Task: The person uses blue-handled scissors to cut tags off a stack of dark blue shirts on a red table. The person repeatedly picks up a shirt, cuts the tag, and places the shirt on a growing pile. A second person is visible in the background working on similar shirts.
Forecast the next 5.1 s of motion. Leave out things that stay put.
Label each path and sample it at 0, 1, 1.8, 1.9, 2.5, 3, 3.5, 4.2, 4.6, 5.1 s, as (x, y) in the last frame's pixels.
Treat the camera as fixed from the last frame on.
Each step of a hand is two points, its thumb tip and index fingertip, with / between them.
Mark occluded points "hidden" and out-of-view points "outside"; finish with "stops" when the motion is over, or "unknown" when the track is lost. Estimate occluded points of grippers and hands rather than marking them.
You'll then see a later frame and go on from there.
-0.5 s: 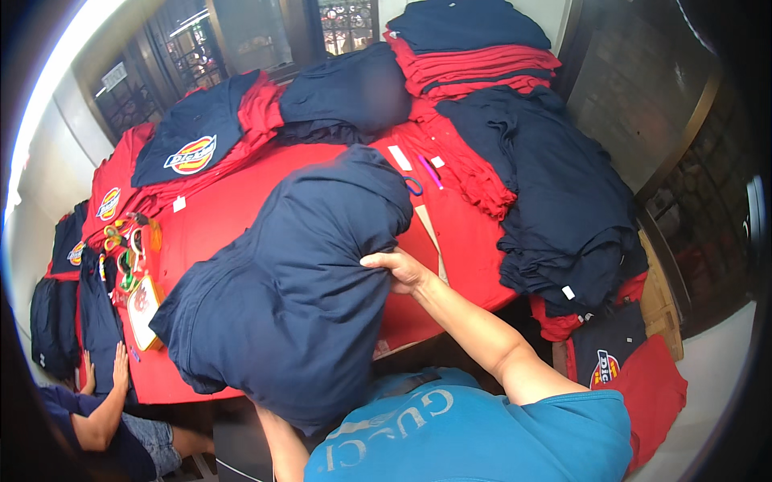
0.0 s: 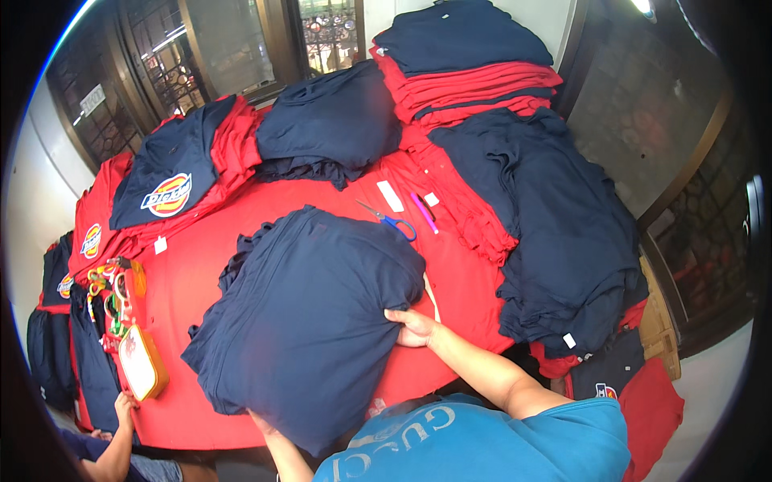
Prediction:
stack of dark blue shirts: (314, 319) hidden hidden hidden (279, 315) (241, 274) (233, 273) (231, 281) stops
stack of dark blue shirts: (328, 117) (322, 113) (329, 125) (329, 125) (329, 125) (338, 123) (281, 96) (272, 310) (319, 254) (415, 284)
right hand: (386, 312)/(367, 308) (366, 128)/(375, 108) (386, 169)/(386, 144) (391, 204)/(395, 194) (344, 247)/(358, 214) (375, 111)/(387, 121) (313, 18)/(302, 23) (369, 381)/(350, 355) (376, 195)/(332, 204) unknown

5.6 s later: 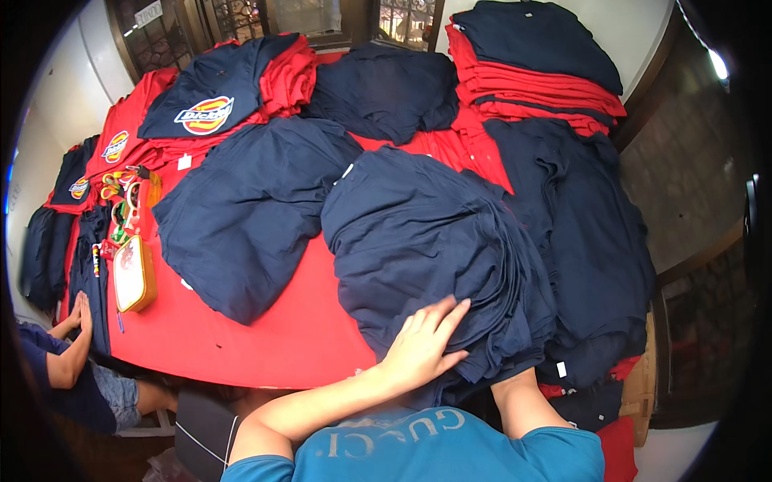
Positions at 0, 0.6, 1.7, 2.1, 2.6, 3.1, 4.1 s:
stack of dark blue shirts: (247, 214) (247, 214) (247, 214) (247, 214) (247, 214) (247, 214) (217, 147)
stack of dark blue shirts: (434, 263) (442, 270) (443, 276) (439, 276) (436, 271) (449, 236) (334, 288)
left hand: (460, 352)/(469, 306) (505, 327)/(529, 310) (423, 306)/(431, 306) (419, 312)/(416, 305) (383, 334)/(375, 327) (316, 298)/(371, 249) (151, 121)/(167, 119)

